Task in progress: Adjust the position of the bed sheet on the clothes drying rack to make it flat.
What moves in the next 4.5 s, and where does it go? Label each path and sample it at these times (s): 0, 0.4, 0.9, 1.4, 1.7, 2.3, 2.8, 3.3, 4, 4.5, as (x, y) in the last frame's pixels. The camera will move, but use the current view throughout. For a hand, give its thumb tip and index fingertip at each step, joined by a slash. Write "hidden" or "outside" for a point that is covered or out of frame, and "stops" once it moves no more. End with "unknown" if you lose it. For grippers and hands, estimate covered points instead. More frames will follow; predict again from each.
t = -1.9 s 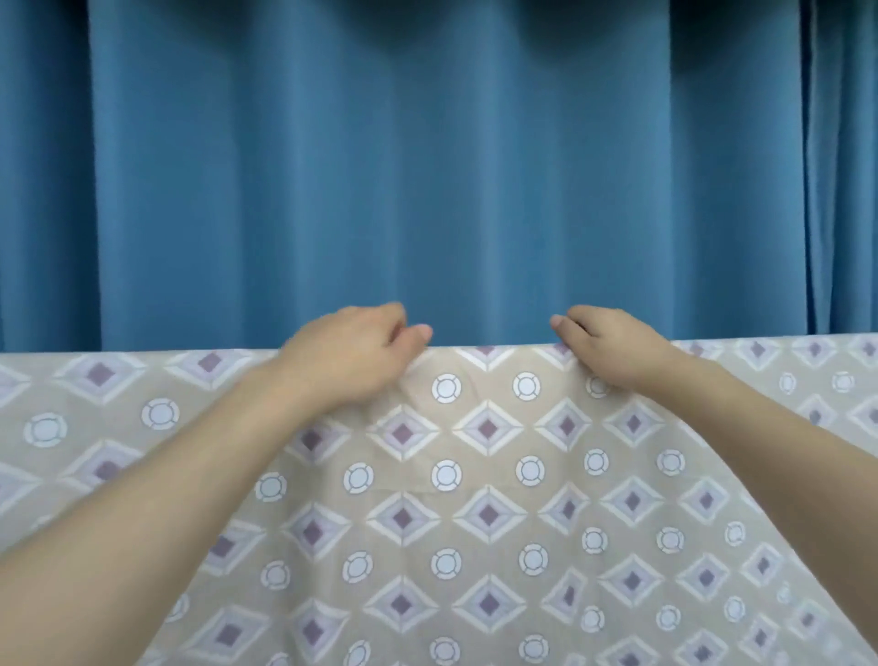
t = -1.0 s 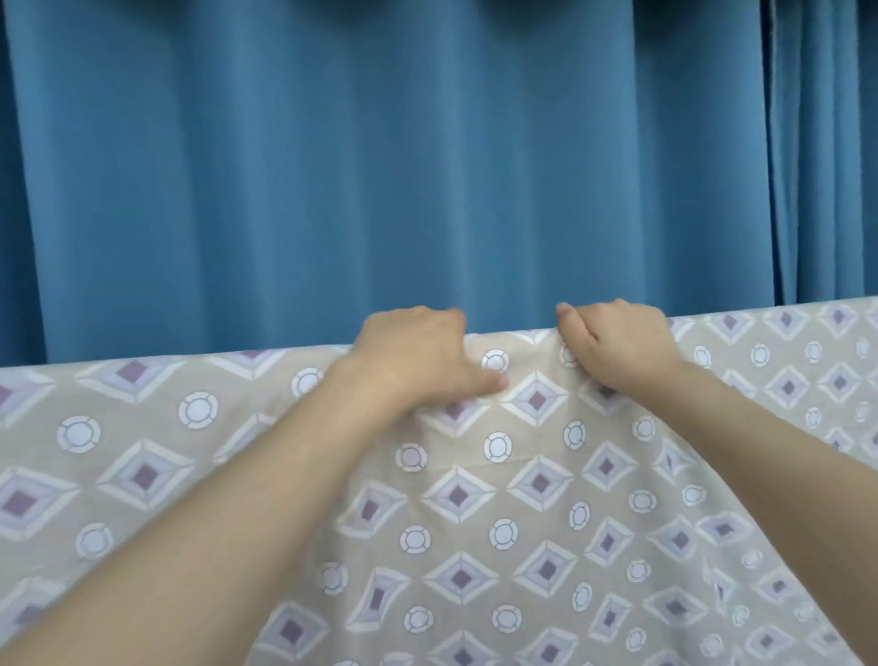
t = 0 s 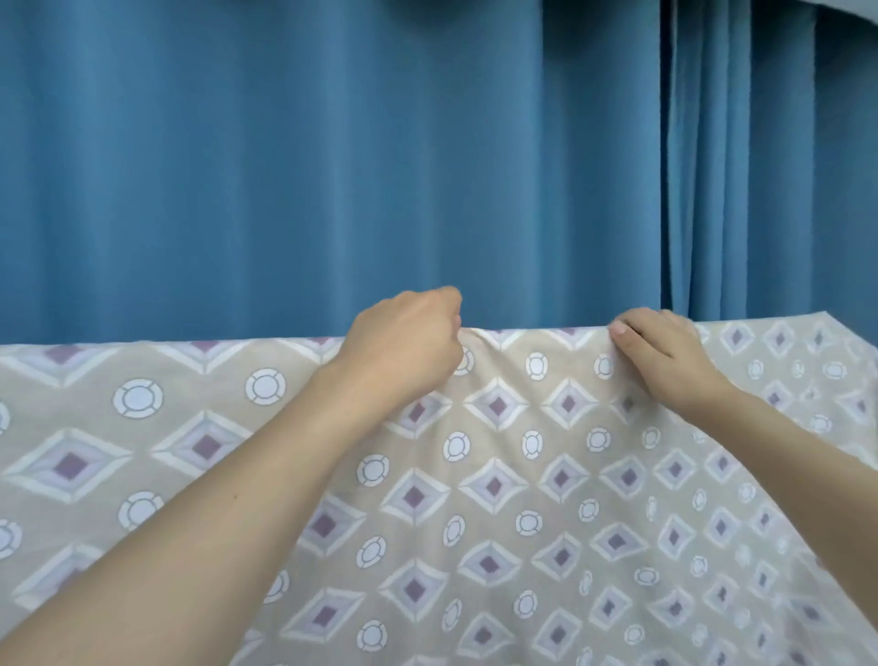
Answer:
beige bed sheet with purple diamonds: (473, 501) (496, 496) (455, 496) (316, 523) (267, 532) (27, 547) outside outside outside outside
left hand: (435, 312)/(439, 325) (474, 314)/(445, 334) (354, 299)/(351, 314) (210, 304)/(178, 367) (167, 314)/(152, 365) outside outside outside outside outside
right hand: (618, 319)/(612, 345) (601, 294)/(593, 320) (502, 327)/(520, 346) (363, 315)/(408, 357) (367, 304)/(407, 352) outside/(46, 359) outside outside outside outside

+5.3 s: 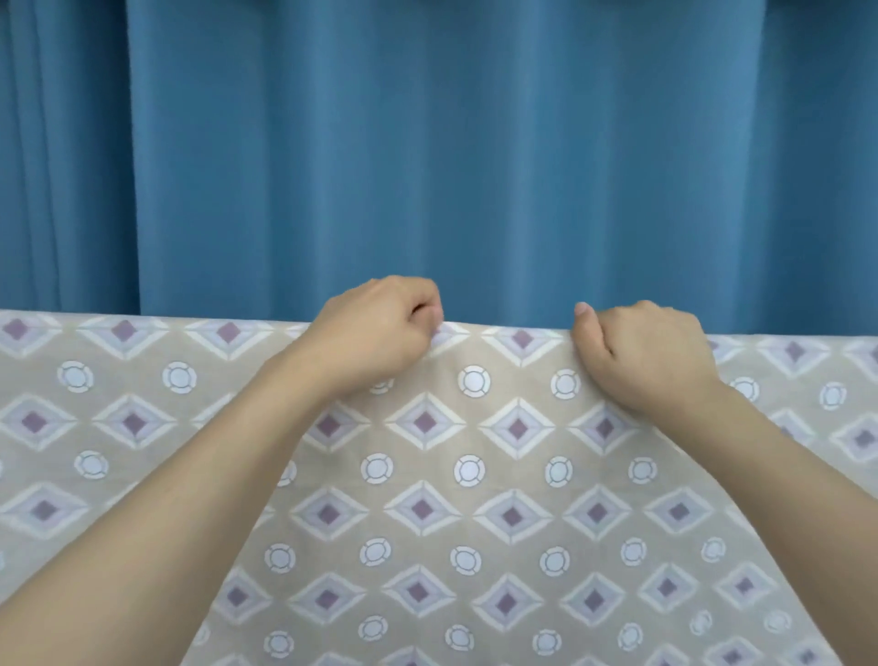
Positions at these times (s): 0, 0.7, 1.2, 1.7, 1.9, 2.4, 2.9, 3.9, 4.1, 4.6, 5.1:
beige bed sheet with purple diamonds: (460, 494) (571, 492) (666, 507) (725, 518) (727, 507) (804, 513) outside outside outside outside outside
left hand: (421, 303)/(426, 326) (599, 326)/(580, 336) (718, 325)/(701, 333) (684, 289)/(678, 302) (677, 312)/(671, 324) outside/(861, 329) (859, 296)/(863, 286) outside outside outside outside
right hand: (586, 301)/(622, 359) (686, 312)/(708, 354) (792, 320)/(801, 360) (818, 305)/(812, 318) (799, 277)/(789, 290) outside outside outside outside outside outside

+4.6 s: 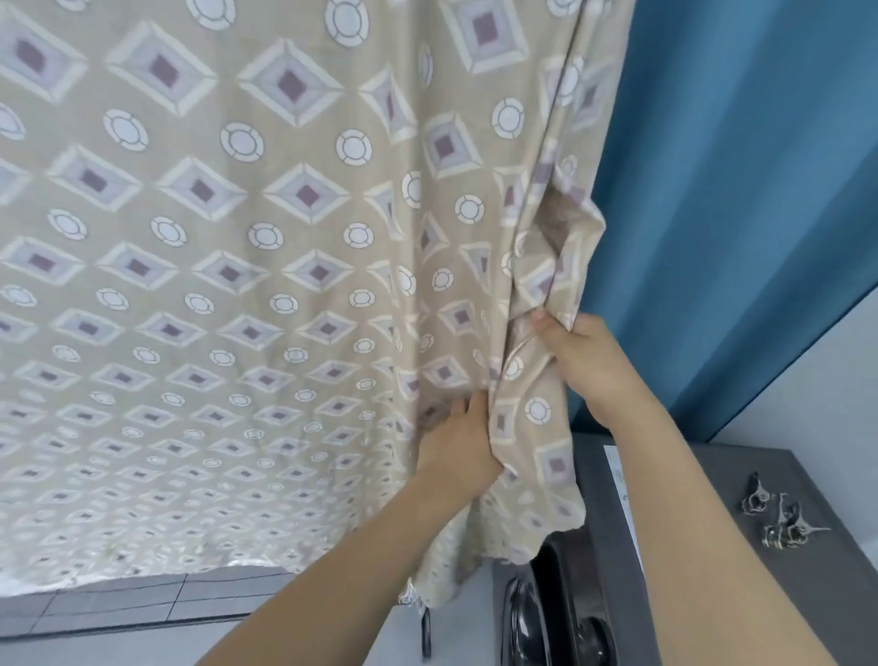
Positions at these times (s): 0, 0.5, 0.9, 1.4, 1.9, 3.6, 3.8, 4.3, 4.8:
beige bed sheet with purple diamonds: (295, 288) (295, 293) (329, 300) (374, 285) (386, 283) (443, 273) (417, 296) (382, 313) (324, 321)
left hand: (513, 440)/(489, 405) (552, 488)/(517, 405) (526, 330)/(520, 367) (696, 285)/(678, 261) (634, 410)/(605, 363) (545, 401)/(546, 395) (521, 402)/(532, 400) (484, 467)/(490, 463) (510, 455)/(502, 432)
right hand: (530, 307)/(521, 337) (534, 321)/(522, 323) (567, 435)/(554, 346) (605, 391)/(640, 335) (711, 340)/(710, 334) outside/(854, 286) (720, 402)/(700, 363) (693, 344)/(676, 332) (584, 410)/(592, 402)

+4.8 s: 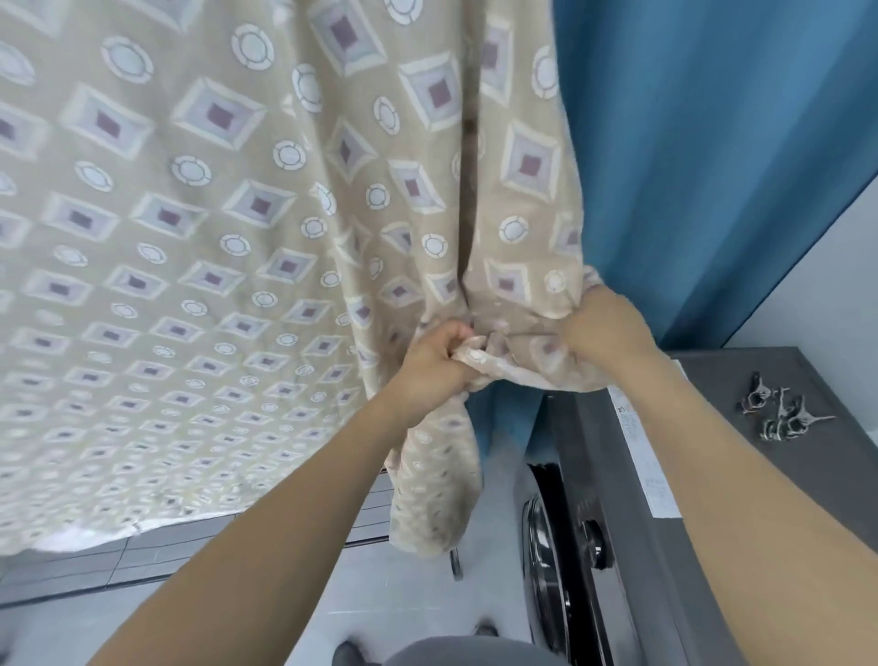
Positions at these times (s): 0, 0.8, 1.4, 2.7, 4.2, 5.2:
beige bed sheet with purple diamonds: (281, 261) (311, 275) (346, 261) (306, 275) (295, 267) (320, 244)
left hand: (487, 374)/(476, 352) (558, 363)/(542, 362) (580, 283)/(570, 303) (501, 422)/(491, 439) (505, 277)/(500, 287) (519, 280)/(541, 292)
right hand: (560, 323)/(569, 314) (584, 252)/(599, 234) (630, 309)/(647, 261) (546, 314)/(533, 301) (525, 415)/(518, 399) (605, 421)/(598, 422)

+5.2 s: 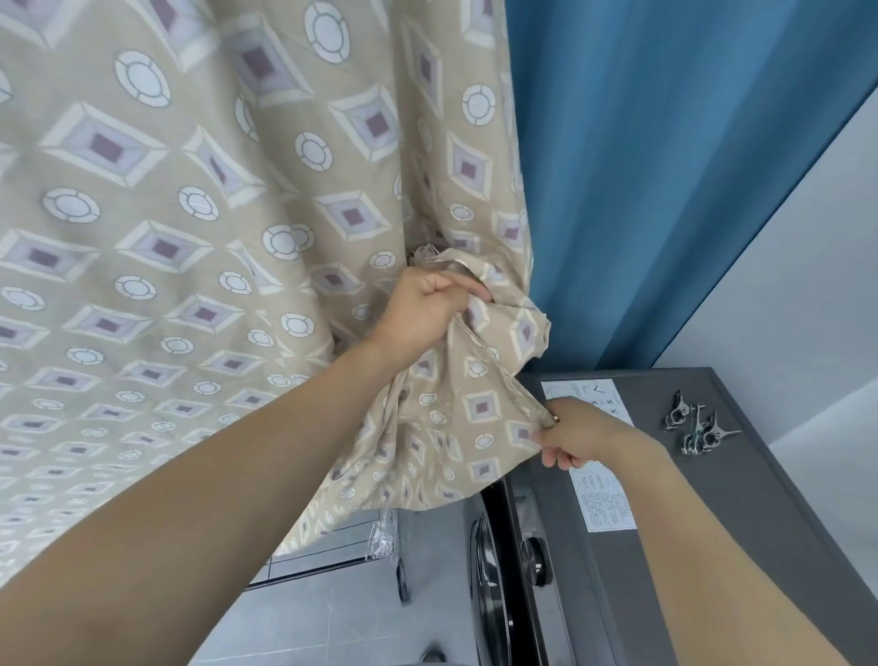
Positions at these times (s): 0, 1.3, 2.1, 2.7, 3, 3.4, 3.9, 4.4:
beige bed sheet with purple diamonds: (261, 261) (239, 98) (193, 103) (292, 93) (389, 222) (420, 189) (355, 116) outside
left hand: (463, 303)/(484, 315) (504, 77)/(480, 12) (425, 147)/(420, 167) (548, 127)/(537, 110) (545, 40)/(514, 1) outside outside outside
right hand: (545, 440)/(539, 440) (537, 328)/(538, 332) (507, 333)/(488, 317) (644, 233)/(638, 238) (799, 138)/(777, 147) (843, 186)/(837, 157) (657, 76)/(654, 80) outside

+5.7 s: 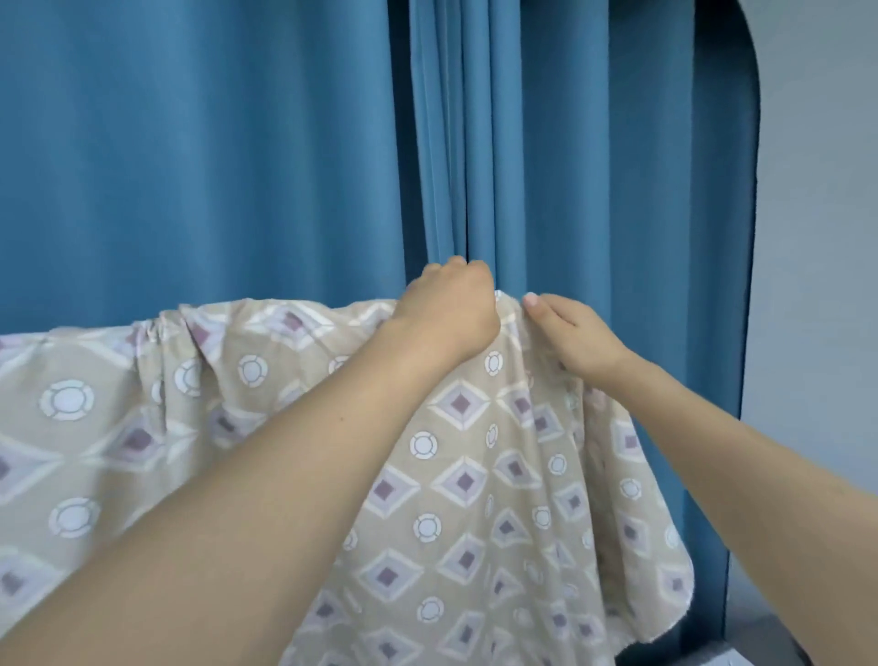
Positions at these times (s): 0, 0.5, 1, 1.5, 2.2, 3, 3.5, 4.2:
beige bed sheet with purple diamonds: (398, 494) (405, 480) (433, 496) (416, 480) (254, 519) (214, 546) (139, 564) outside
left hand: (474, 291)/(470, 293) (405, 271)/(408, 246) (502, 289)/(484, 289) (416, 304)/(415, 304) (228, 306)/(211, 325) (111, 326)/(79, 358) (109, 329)/(102, 338) outside
right hand: (529, 294)/(544, 333) (609, 326)/(621, 347) (604, 336)/(591, 346) (557, 319)/(547, 329) (357, 274)/(407, 326) (374, 281)/(411, 329) (220, 276)/(260, 326) outside/(67, 369)

